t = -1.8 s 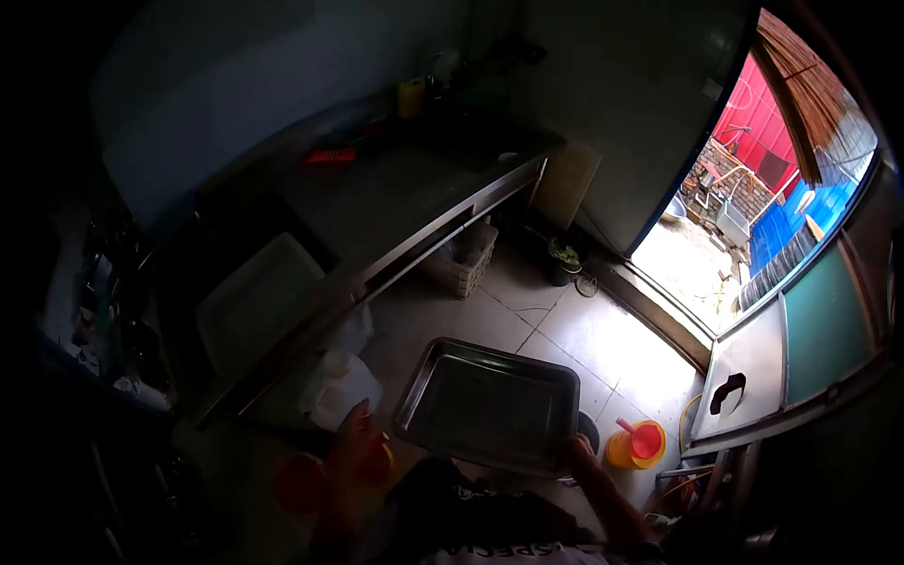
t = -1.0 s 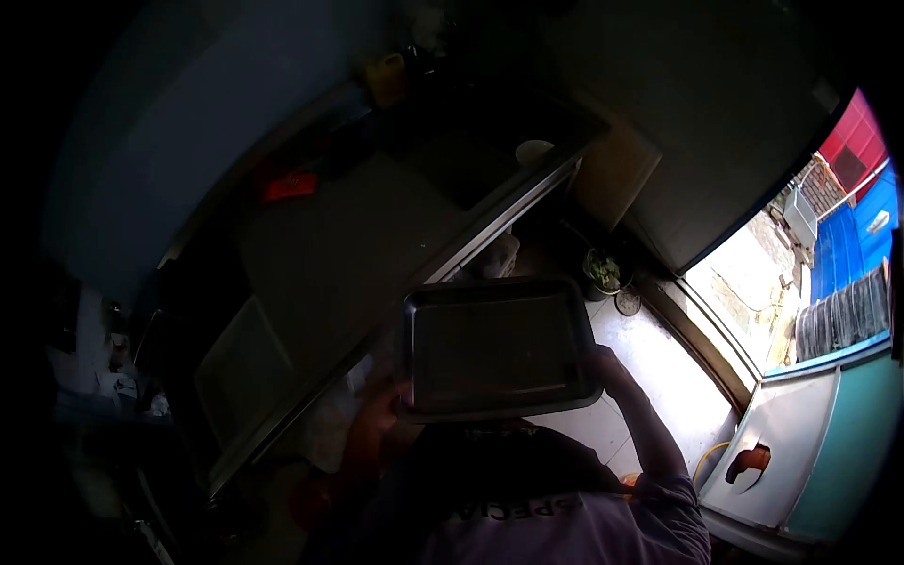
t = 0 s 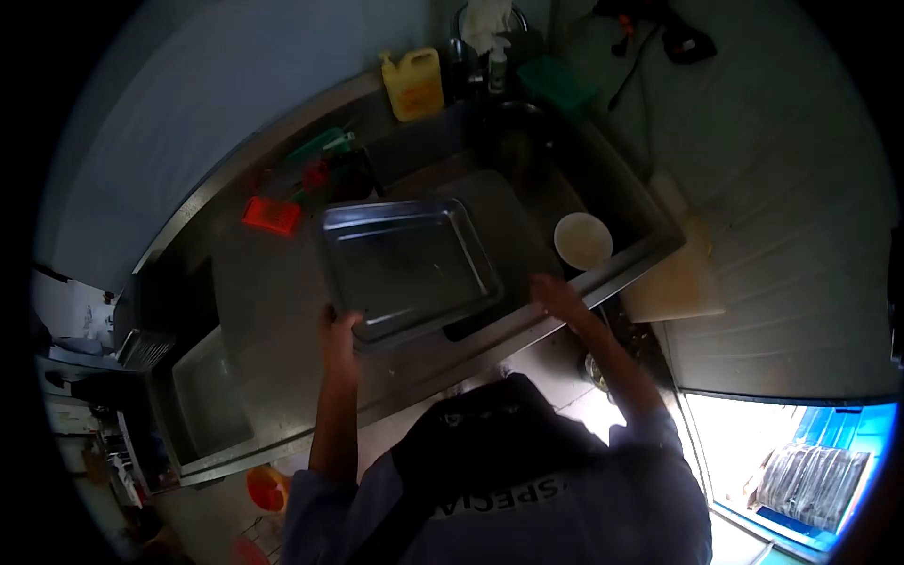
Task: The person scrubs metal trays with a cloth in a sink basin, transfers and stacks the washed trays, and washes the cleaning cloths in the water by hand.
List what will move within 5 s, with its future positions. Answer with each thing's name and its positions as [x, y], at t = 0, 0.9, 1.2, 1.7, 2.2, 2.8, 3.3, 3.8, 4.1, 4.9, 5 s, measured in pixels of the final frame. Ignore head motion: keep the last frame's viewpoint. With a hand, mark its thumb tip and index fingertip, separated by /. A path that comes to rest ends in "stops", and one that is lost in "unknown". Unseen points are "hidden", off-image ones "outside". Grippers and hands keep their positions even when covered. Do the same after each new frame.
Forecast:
rectangular metal tray: [407, 268] [441, 220] [442, 227] [440, 233] [447, 235] [446, 238] [448, 233] stops
dark gray scouring cloth: hidden hidden hidden [433, 237] [431, 247] [424, 247] [467, 233] [448, 262] [474, 256] [419, 218] [435, 223]
left hand: [355, 315]/[344, 304] [420, 246]/[400, 241] [424, 253]/[403, 246] [425, 268]/[407, 238] [426, 254]/[407, 247] [430, 264]/[410, 248] [430, 263]/[412, 243] stops
right hand: [531, 297]/[530, 281] [496, 294]/[488, 283] [517, 272]/[509, 272] [441, 242]/[433, 223] [444, 268]/[434, 257] [437, 256]/[428, 241] [463, 233]/[468, 230] [463, 268]/[453, 262] [485, 254]/[479, 248] [424, 226]/[419, 217] [436, 224]/[436, 218]

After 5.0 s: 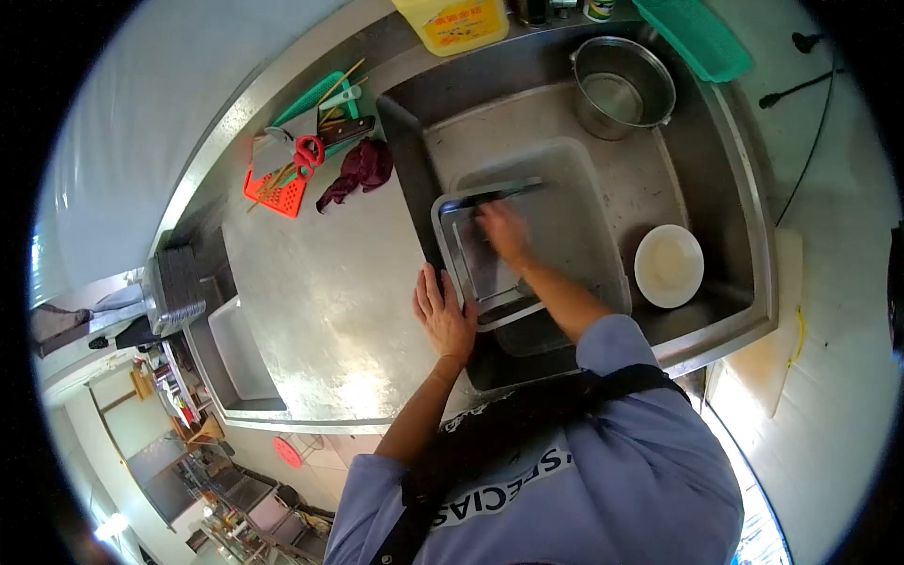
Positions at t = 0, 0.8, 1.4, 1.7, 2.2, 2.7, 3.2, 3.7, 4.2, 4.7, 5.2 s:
rectangular metal tray: [501, 254] [499, 275] [501, 289] [500, 290] [506, 269] [523, 307] [469, 312] [461, 311] [467, 315] [469, 308] [470, 303]
rectangular metal tray: hidden hidden hidden hidden [460, 334] [549, 342] stops
dark gray scouring cloth: [483, 216] [525, 284] [479, 311] [476, 314] [477, 329] [478, 348] [558, 204] [563, 226] [460, 248] [567, 255] [485, 229]
left hand: [467, 302]/[445, 272] [465, 311]/[445, 284] [451, 327]/[452, 308] [462, 340]/[456, 314] [486, 347]/[485, 318] [474, 311]/[484, 307] [421, 377]/[414, 347] [415, 372]/[411, 347] [416, 371]/[404, 335] [421, 368]/[404, 332] [424, 365]/[413, 329]
right hand: [483, 218]/[485, 207] [523, 296]/[518, 283] [487, 340]/[487, 325] [487, 338]/[488, 323] [524, 324]/[529, 310] [484, 370]/[480, 355] [566, 214]/[567, 194] [558, 240]/[564, 214] [467, 261]/[464, 244] [569, 257]/[567, 241] [493, 234]/[486, 212]

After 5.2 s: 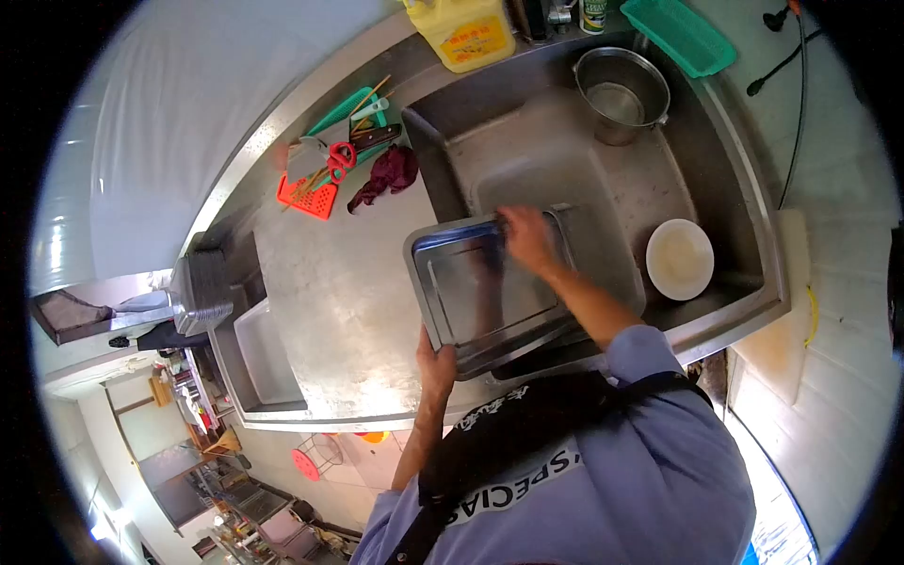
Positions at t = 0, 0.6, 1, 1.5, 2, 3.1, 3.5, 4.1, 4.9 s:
rectangular metal tray: [489, 290] [501, 293] [514, 293] [523, 294] [533, 288] [535, 281] [540, 271] [530, 268] [543, 268]
dark gray scouring cloth: [501, 223] [566, 273] [485, 240] [504, 324] [550, 284] [513, 310] [569, 263] [466, 211] [562, 250]
left hand: [445, 349]/[435, 315] [457, 345]/[439, 315] [468, 336]/[450, 309] [477, 326]/[467, 315] [498, 322]/[483, 304] [492, 297]/[500, 286] [523, 322]/[493, 276] [508, 323]/[479, 270] [521, 282]/[506, 277]
right hand: [509, 228]/[502, 208] [575, 292]/[573, 273] [486, 248]/[493, 229] [521, 341]/[514, 332] [561, 290]/[562, 280] [528, 317]/[509, 297] [577, 275]/[567, 254] [494, 236]/[469, 217] [564, 256]/[567, 241]

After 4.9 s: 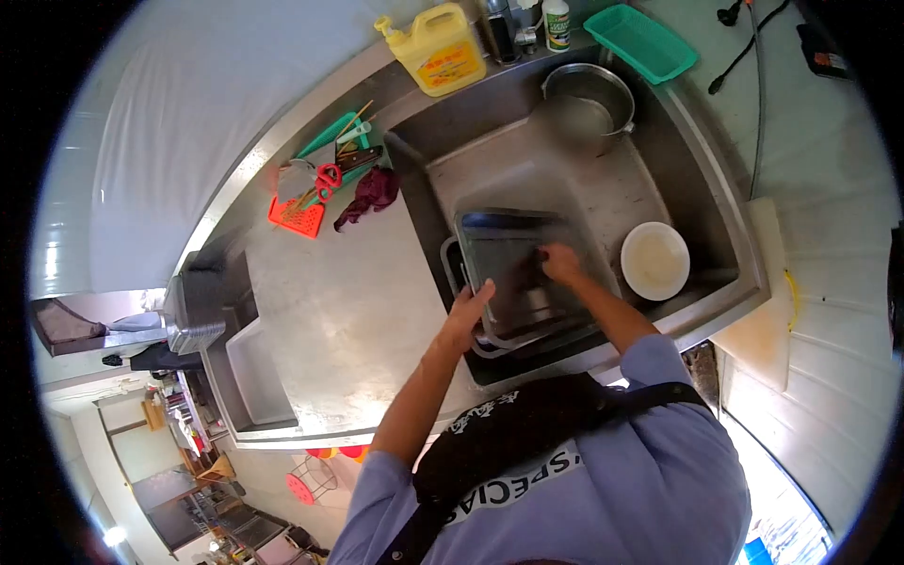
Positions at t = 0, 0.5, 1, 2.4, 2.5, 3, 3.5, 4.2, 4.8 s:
rectangular metal tray: [517, 273] [492, 279] [441, 274] [431, 215] [426, 187] [442, 226] [448, 259] [437, 296] [451, 292]
dark gray scouring cloth: [538, 258] [472, 310] [543, 250] [542, 232] [536, 241] [536, 248] [533, 251] [561, 273] [461, 238]
left hand: [495, 286]/[483, 285] [469, 328]/[458, 304] [421, 349]/[408, 317] [298, 381]/[313, 285] [430, 373]/[393, 297] [444, 352]/[429, 302] [459, 358]/[452, 322] [414, 354]/[404, 326] [430, 356]/[422, 323]
right hand: [540, 264]/[543, 251] [480, 319]/[468, 303] [541, 258]/[543, 241] [522, 240]/[525, 229] [513, 244]/[515, 238] [518, 262]/[529, 230] [513, 256]/[520, 248] [557, 276]/[563, 256] [464, 241]/[464, 222]

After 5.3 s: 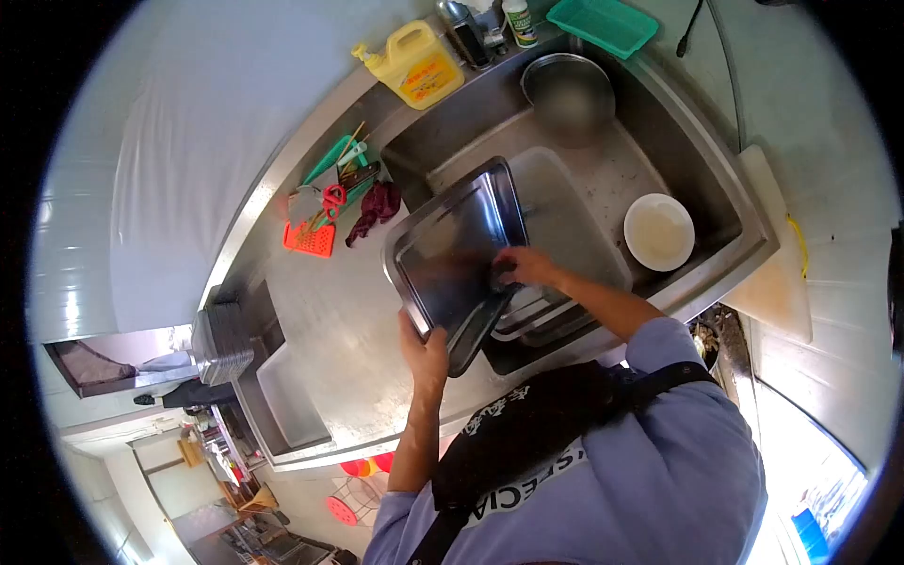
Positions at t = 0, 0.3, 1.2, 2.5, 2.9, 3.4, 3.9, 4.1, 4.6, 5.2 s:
rectangular metal tray: [456, 261] [439, 253] [445, 264] [397, 273] [410, 274] [428, 271] [468, 278] [460, 281] [445, 260] [429, 256]
rectangular metal tray: [534, 280] [534, 280] [534, 280] [502, 233] [518, 246] stops
dark gray scouring cloth: [503, 271] [545, 260] [513, 262] hidden hidden hidden hidden hidden hidden hidden
blue cloth: hidden hidden hidden hidden hidden [530, 265] [429, 246] [478, 205] [444, 288] [508, 234]
left hand: [437, 326]/[420, 300] [424, 321]/[406, 301] [427, 328]/[414, 301] [381, 351]/[376, 335] [392, 348]/[386, 329] [409, 329]/[401, 310] [440, 333]/[431, 307] [436, 335]/[427, 310] [426, 312]/[415, 295] [408, 314]/[399, 300]
right hand: [503, 280]/[497, 262] [552, 269]/[545, 255] [519, 267]/[509, 254] [530, 276]/[531, 272] [565, 287]/[561, 285] [518, 269]/[516, 256] [446, 275]/[443, 259] [487, 230]/[489, 219] [455, 331]/[457, 325] [521, 229]/[529, 232]

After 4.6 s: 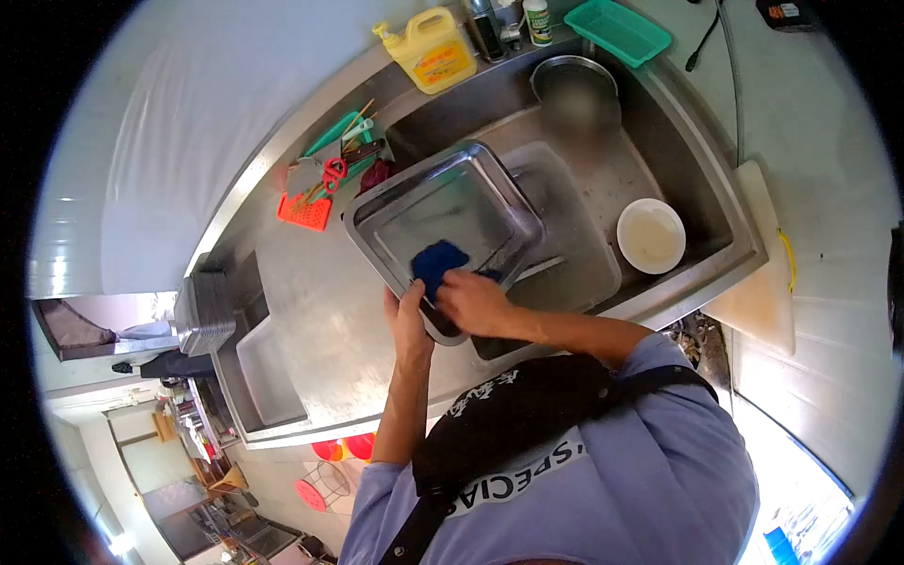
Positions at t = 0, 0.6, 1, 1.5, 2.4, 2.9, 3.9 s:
rectangular metal tray: [444, 236] [428, 230] [416, 226] [424, 220] [443, 235] [463, 251] [509, 268]
blue cloth: [439, 264] [504, 220] [546, 244] [466, 258] [411, 246] [503, 185] [494, 252]
left hand: [419, 285]/[409, 268] [401, 285]/[394, 271] [391, 275]/[384, 264] [406, 271]/[398, 257] [411, 296]/[402, 273] [432, 304]/[427, 278] [453, 277]/[447, 262]
right hand: [446, 307]/[449, 302] [518, 217]/[525, 220] [544, 244]/[549, 234] [479, 271]/[483, 257] [432, 284]/[415, 264] [491, 191]/[495, 172] [488, 277]/[493, 255]

